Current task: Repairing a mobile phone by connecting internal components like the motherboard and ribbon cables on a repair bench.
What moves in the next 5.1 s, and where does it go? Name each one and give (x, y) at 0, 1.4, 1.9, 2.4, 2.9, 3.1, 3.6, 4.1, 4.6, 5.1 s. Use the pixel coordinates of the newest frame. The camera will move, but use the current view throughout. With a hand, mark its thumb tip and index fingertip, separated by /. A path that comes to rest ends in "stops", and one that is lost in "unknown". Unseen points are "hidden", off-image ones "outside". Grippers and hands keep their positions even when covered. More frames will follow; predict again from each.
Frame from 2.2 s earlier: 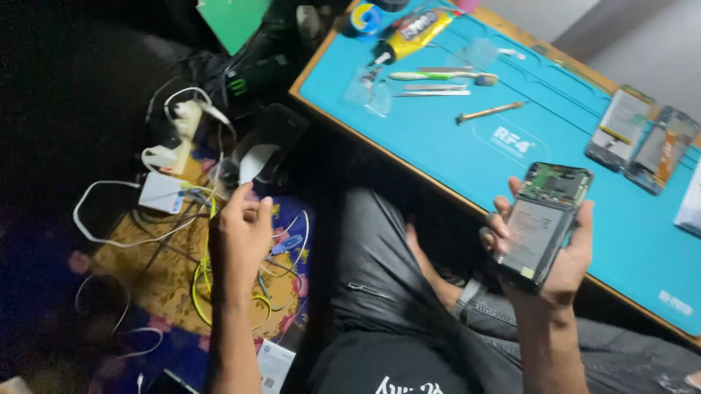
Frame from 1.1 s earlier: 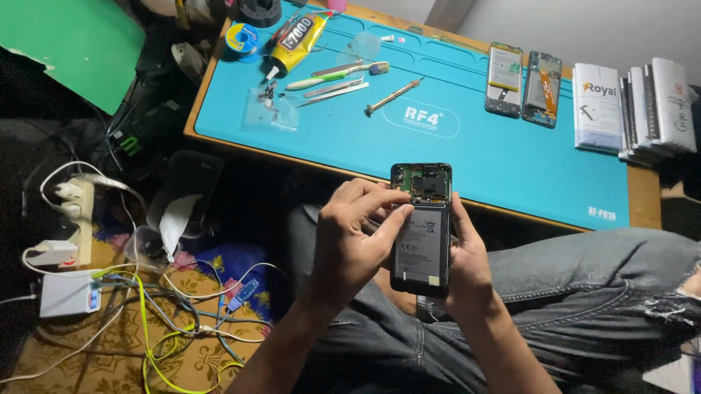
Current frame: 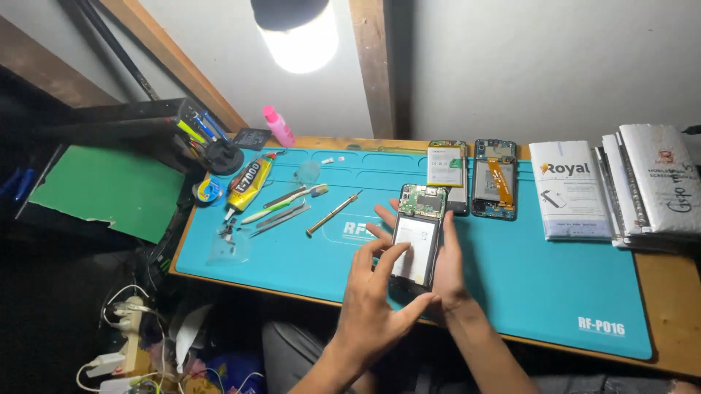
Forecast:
open phone with green motherboard and black ribbon cable: (417, 239) (451, 247) (462, 248) (640, 247) outside outside outside outside (446, 255) (426, 250)
silver battery with yellow adhesive strips: (413, 248) (357, 266) (356, 258) (431, 236) (551, 215) (567, 192) (580, 180) (573, 195) stops
left hand: (433, 299)/(407, 245) (374, 271)/(366, 246) (354, 264)/(358, 241) (428, 244)/(425, 227) (545, 219)/(535, 194) (559, 194)/(547, 177) (577, 183)/(556, 168) (547, 204)/(541, 198) (334, 223)/(329, 213) (321, 217)/(317, 210)
right hand: (449, 213)/(396, 198) (490, 225)/(430, 202) (503, 230)/(443, 204) outside/(642, 189) outside outside outside outside (484, 227)/(435, 223) (458, 225)/(418, 222)

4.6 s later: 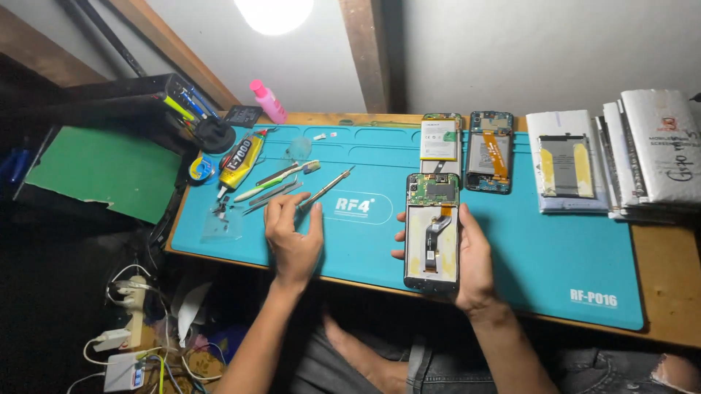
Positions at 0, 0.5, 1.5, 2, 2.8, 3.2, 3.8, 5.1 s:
open phone with green motherboard and black ribbon cable: (432, 232) (414, 230) (415, 228) (419, 232) (417, 230) (426, 228) (441, 224) (427, 219)
left hand: (317, 204)/(312, 194) (305, 199)/(300, 192) (423, 206)/(421, 203) (421, 211)/(421, 206) (421, 209)/(420, 205) (394, 244)/(395, 247) outside (324, 240)/(327, 235)
right hand: (469, 202)/(421, 199) (443, 201)/(405, 199) (421, 212)/(421, 188) (424, 211)/(414, 191) (431, 206)/(418, 193) (458, 198)/(416, 201) (471, 211)/(420, 195) (436, 199)/(412, 198)

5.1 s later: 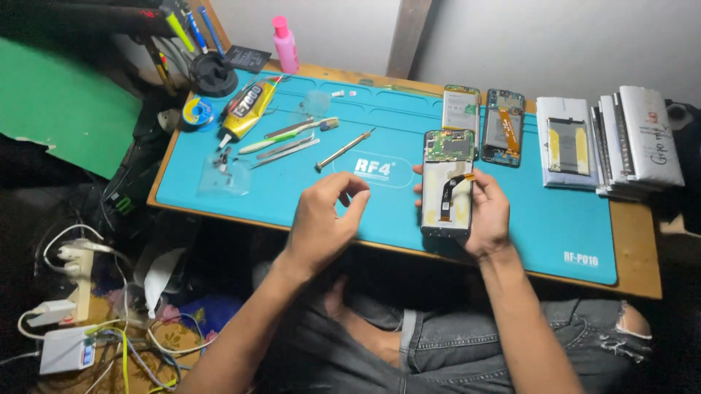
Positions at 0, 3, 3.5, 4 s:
open phone with green motherboard and black ribbon cable: (447, 183) hidden (431, 213) (431, 213)
right hand: (474, 161)/(444, 160) outside outside outside

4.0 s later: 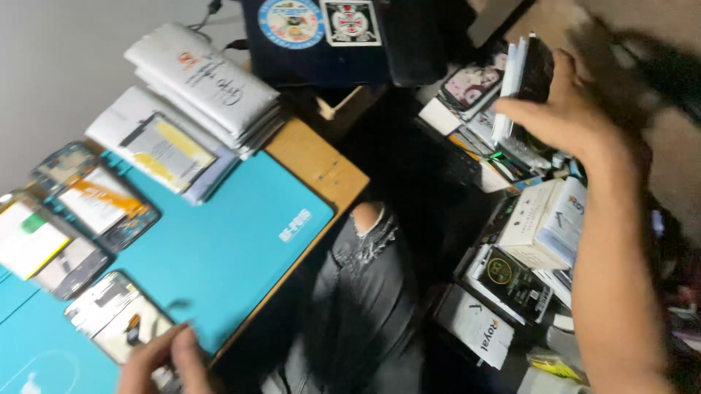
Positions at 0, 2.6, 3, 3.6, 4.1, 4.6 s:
open phone with green motherboard and black ribbon cable: (123, 326) (123, 326) (123, 326) (123, 326) outside outside
bundle of flat packets with black top: (522, 88) (562, 152) hidden hidden hidden hidden
right hand: (501, 112)/(554, 50) (538, 108)/(558, 96) unknown

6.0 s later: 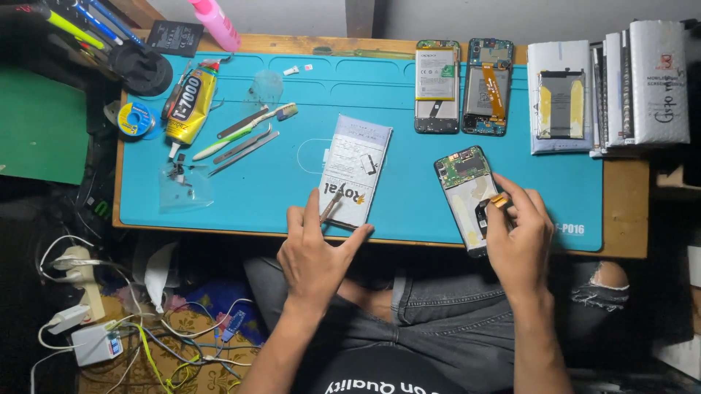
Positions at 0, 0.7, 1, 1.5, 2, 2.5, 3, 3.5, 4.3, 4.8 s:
white Royal bubble-wrap sleeve: (354, 172) (347, 165) (350, 165) (352, 167) (354, 167) (355, 167) (354, 166) (354, 166) (355, 166) (350, 193)
brass precision screwdriver: (331, 207) (315, 190) (319, 194) (322, 194) (323, 198) (323, 198) (322, 198) (321, 197) (322, 195) (329, 199)
open phone with orange ribbon cable: (486, 88) (486, 88) (486, 88) (486, 88) (499, 87) (502, 87) (506, 91) (504, 91) (498, 87) (499, 79)
left hand: (373, 227)/(319, 190) (338, 219)/(299, 179) (339, 220)/(299, 179) (339, 220)/(300, 179) (341, 217)/(303, 175) (341, 214)/(302, 174) (341, 214)/(302, 174) (342, 214)/(303, 174) (345, 216)/(303, 176) (316, 243)/(304, 176)
right hand: (494, 202)/(491, 176) (470, 77)/(505, 33) (458, 76)/(488, 36) (480, 34)/(491, 17) (472, 6)/(497, 41) (473, 8)/(501, 46) (485, 11)/(510, 53) (485, 12)/(508, 54) (487, 9)/(511, 47) (342, 247)/(306, 159)

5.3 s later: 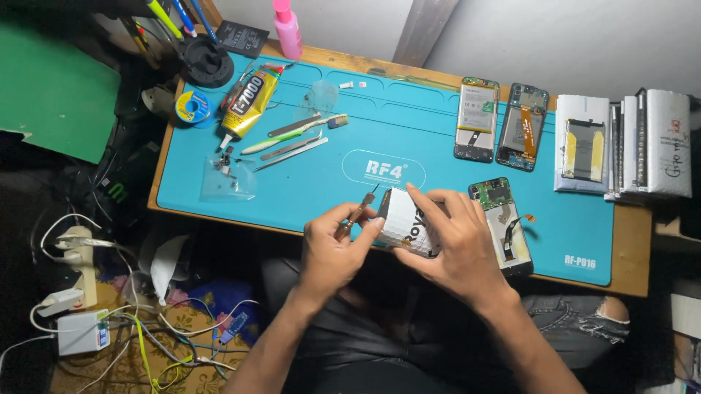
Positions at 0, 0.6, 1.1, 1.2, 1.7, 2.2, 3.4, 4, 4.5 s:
white Royal bubble-wrap sleeve: (414, 224) (453, 241) (498, 238) (495, 237) (491, 251) (481, 241) outside hidden hidden
dark phone back cover: hidden (381, 205) (391, 195) stops
brass precision screwdriver: (356, 213) (320, 181) (330, 172) (343, 172) (330, 185) (332, 200) (447, 193) (475, 196) (341, 193)
left hand: (377, 222)/(373, 216) (329, 185)/(330, 190) (337, 178)/(335, 180) (346, 179)/(344, 178) (347, 190)/(341, 181) (352, 201)/(351, 197) (454, 210)/(452, 203) (477, 211)/(466, 224) (360, 200)/(345, 209)
right hand: (389, 247)/(407, 187) (433, 262)/(457, 207) (471, 260)/(506, 201) (471, 258)/(503, 202) (459, 280)/(502, 230) (450, 270)/(491, 223) outside outside (484, 281)/(494, 251)

